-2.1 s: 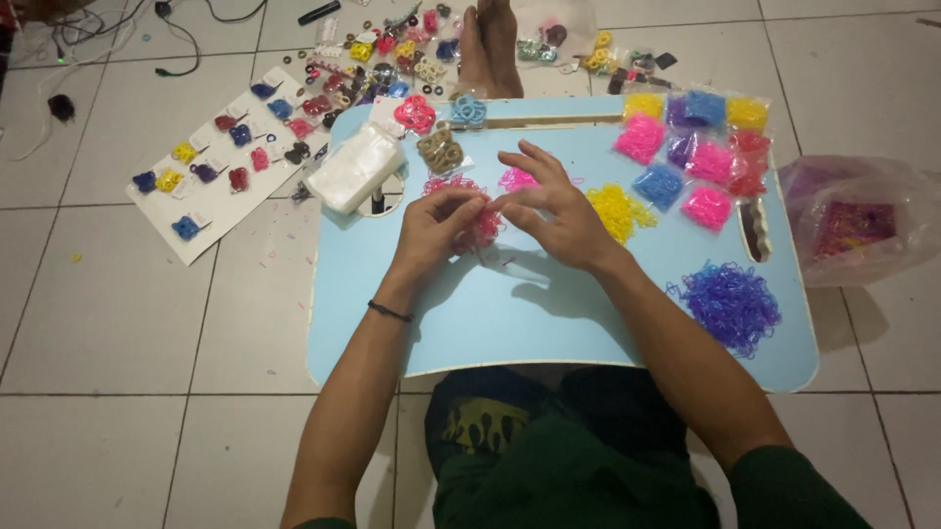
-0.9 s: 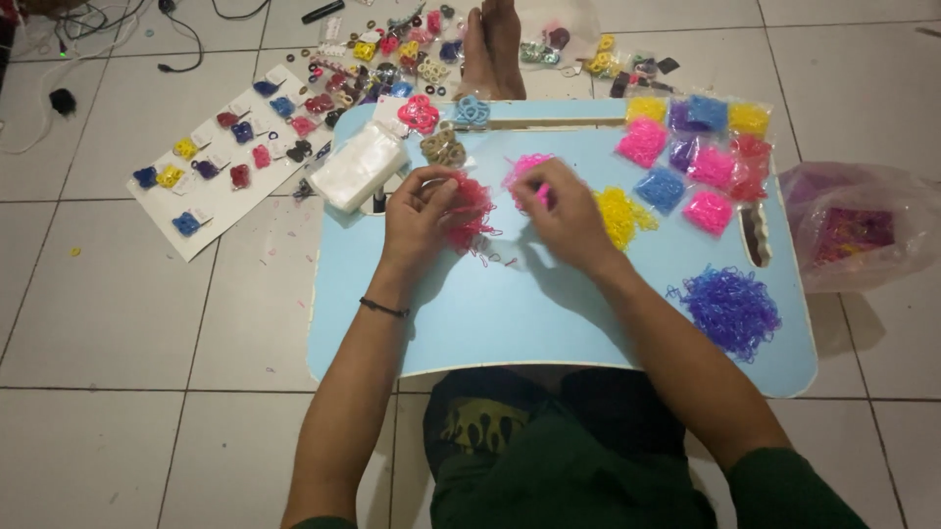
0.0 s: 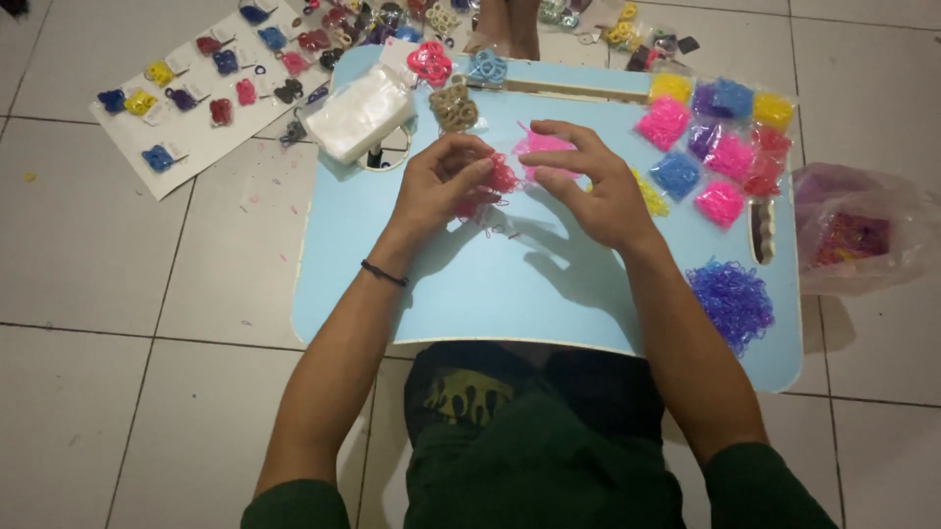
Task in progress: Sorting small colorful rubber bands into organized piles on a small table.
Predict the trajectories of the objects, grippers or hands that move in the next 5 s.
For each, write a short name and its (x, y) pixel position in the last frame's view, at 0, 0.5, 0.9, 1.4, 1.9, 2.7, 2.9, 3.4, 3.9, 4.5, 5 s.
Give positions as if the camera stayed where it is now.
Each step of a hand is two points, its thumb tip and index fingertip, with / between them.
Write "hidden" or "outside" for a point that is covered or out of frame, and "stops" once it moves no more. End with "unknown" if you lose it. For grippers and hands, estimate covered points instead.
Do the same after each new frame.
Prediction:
small clear plastic bag of red rubber bands: (506, 166) (481, 154) (483, 156) (505, 161) (511, 167) (517, 181) (518, 179) (518, 186) (512, 183) (516, 179) (520, 178)
left hand: (491, 164)/(490, 146) (464, 141)/(462, 127) (462, 142)/(461, 129) (483, 153)/(482, 138) (493, 165)/(493, 148) (504, 178)/(503, 163) (503, 179)/(504, 163) (511, 185)/(514, 165) (507, 187)/(512, 155) (500, 180)/(502, 176) (505, 181)/(504, 178)
right hand: (539, 175)/(521, 159) (490, 211)/(500, 194) (510, 195)/(508, 188) (588, 139)/(590, 132) (577, 152)/(565, 148) (573, 162)/(524, 181) (591, 155)/(538, 181) (571, 169)/(521, 171) (547, 178)/(514, 174) (560, 175)/(538, 182) (533, 194)/(526, 196)

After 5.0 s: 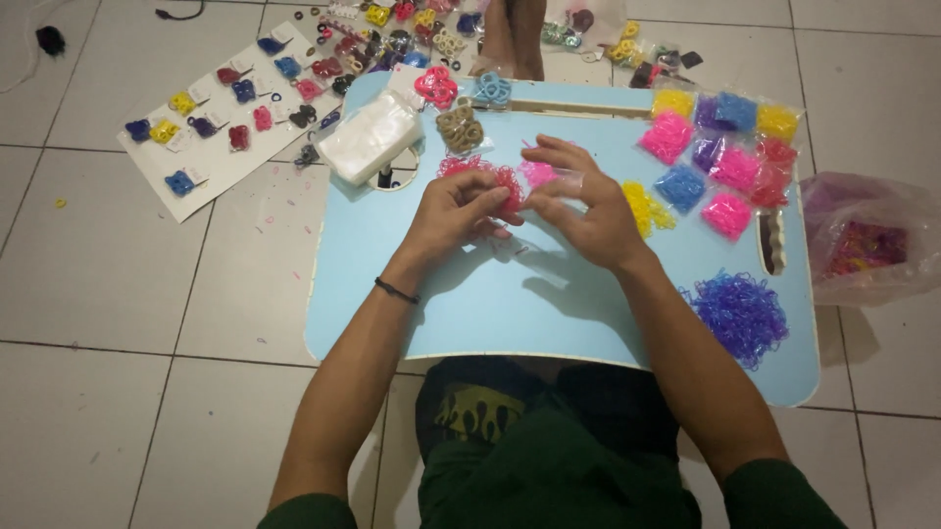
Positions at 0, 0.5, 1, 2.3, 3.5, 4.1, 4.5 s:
small clear plastic bag of red rubber bands: (518, 190) (514, 192) (516, 194) (473, 168) (504, 178) stops
left hand: (503, 193)/(503, 190) (505, 198)/(510, 190) (513, 201)/(518, 195) (459, 154)/(463, 161) (488, 175)/(491, 177) stops
right hand: (529, 205)/(524, 207) (525, 209)/(509, 188) (531, 212)/(519, 209) (512, 223)/(513, 208) (556, 164)/(554, 160) (542, 185)/(538, 183) (530, 200)/(522, 189)

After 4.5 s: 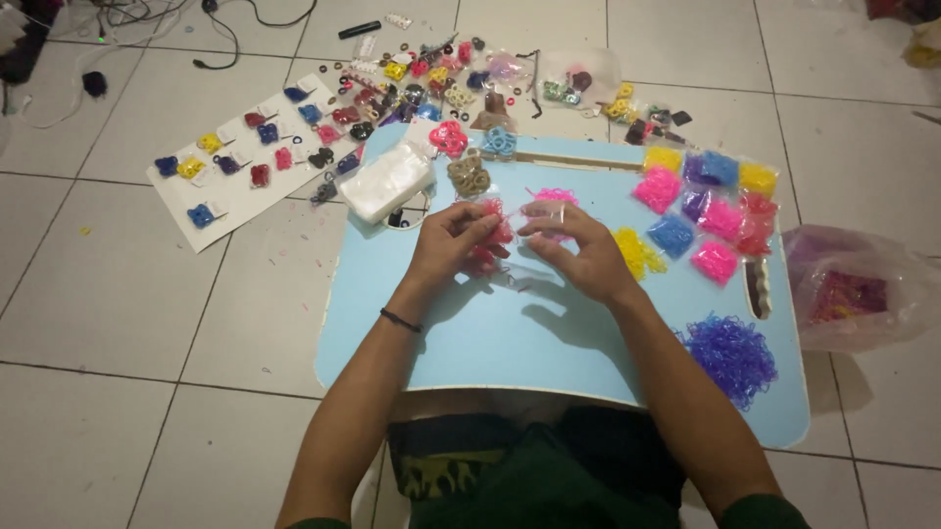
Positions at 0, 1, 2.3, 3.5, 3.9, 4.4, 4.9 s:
small clear plastic bag of red rubber bands: (510, 223) (506, 218) (485, 213) (499, 211) (482, 213) (491, 185) (474, 254)
left hand: (493, 218)/(495, 219) (496, 217)/(496, 220) (476, 209)/(478, 208) (490, 210)/(490, 210) (486, 212)/(483, 209) (489, 191)/(483, 182) (452, 249)/(455, 251)
right hand: (531, 245)/(524, 234) (591, 192)/(567, 203) (523, 239)/(525, 235) (618, 209)/(587, 254) (545, 254)/(555, 270) (539, 242)/(545, 250) (546, 231)/(561, 258)

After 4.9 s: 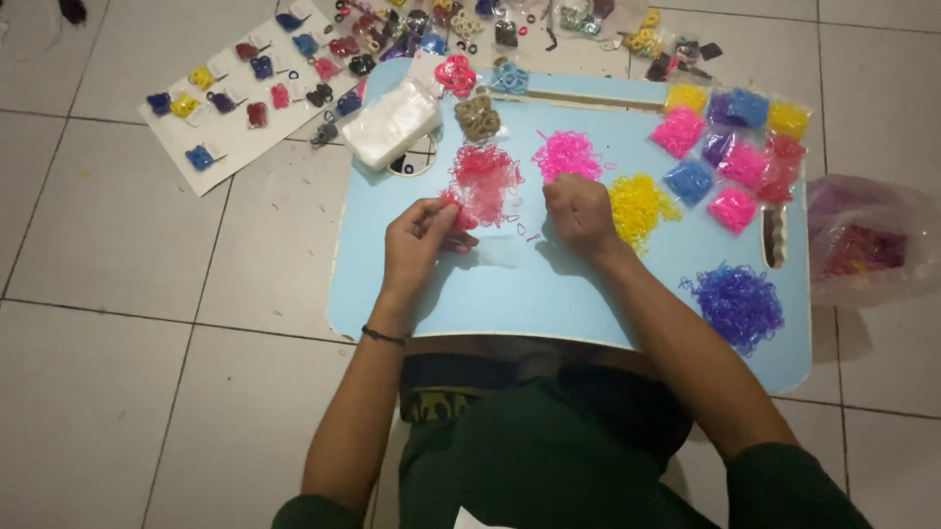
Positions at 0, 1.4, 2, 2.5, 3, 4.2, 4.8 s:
small clear plastic bag of red rubber bands: (473, 212) (478, 150) (486, 155) (496, 168) (494, 160) (504, 176) (509, 183)
left hand: (451, 207)/(454, 208) (468, 148)/(469, 147) (467, 156)/(469, 154) (481, 176)/(485, 165) (477, 170)/(481, 160) (490, 189)/(494, 178) (493, 190)/(497, 184)
right hand: (547, 186)/(562, 214) (497, 204)/(499, 198) (554, 157)/(552, 159) (552, 166)/(517, 165) (525, 191)/(518, 187) (545, 192)/(515, 183) (532, 214)/(518, 187)

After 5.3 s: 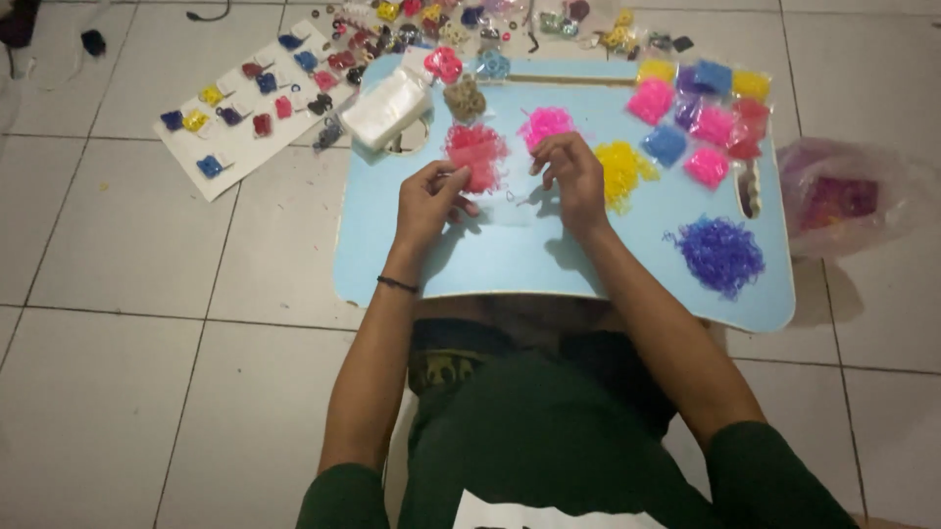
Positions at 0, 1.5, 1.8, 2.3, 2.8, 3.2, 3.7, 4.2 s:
small clear plastic bag of red rubber bands: (485, 176) (505, 167) (489, 87) (477, 96) (482, 99) (515, 119) (522, 123) (522, 134)
left hand: (465, 172)/(467, 172) (486, 158)/(486, 158) (472, 88)/(475, 89) (471, 97)/(471, 104) (472, 104)/(471, 104) (505, 122)/(506, 114) (506, 131)/(512, 129) (513, 140)/(521, 137)
right hand: (556, 147)/(541, 156) (539, 176)/(545, 160) (523, 178)/(527, 165) (502, 176)/(503, 168) (536, 138)/(535, 142) (553, 121)/(552, 122) (579, 105)/(540, 121) (563, 113)/(524, 123)

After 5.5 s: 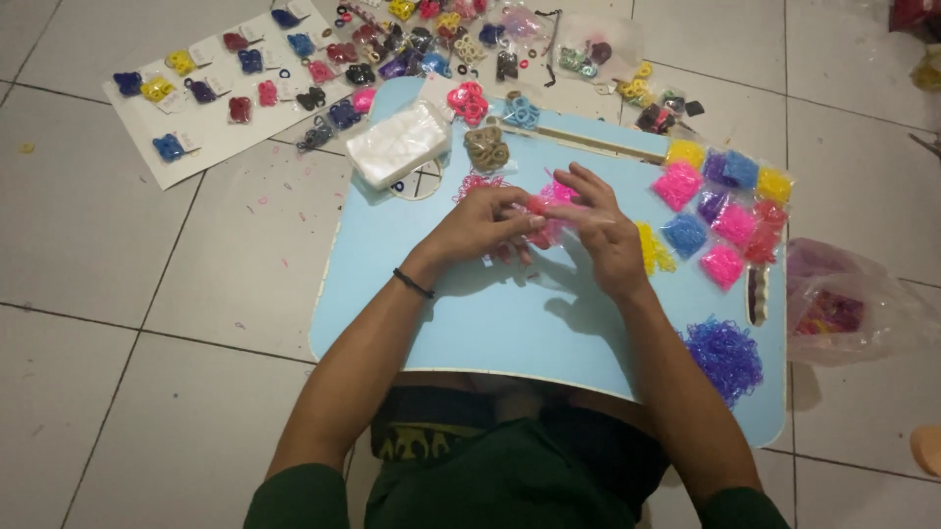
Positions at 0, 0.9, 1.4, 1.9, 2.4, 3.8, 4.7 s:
right hand: (588, 220)/(544, 215) (563, 227)/(544, 216) (570, 226)/(547, 230) (600, 213)/(561, 213) (570, 225)/(548, 222) (570, 222)/(553, 220) (585, 226)/(553, 218)

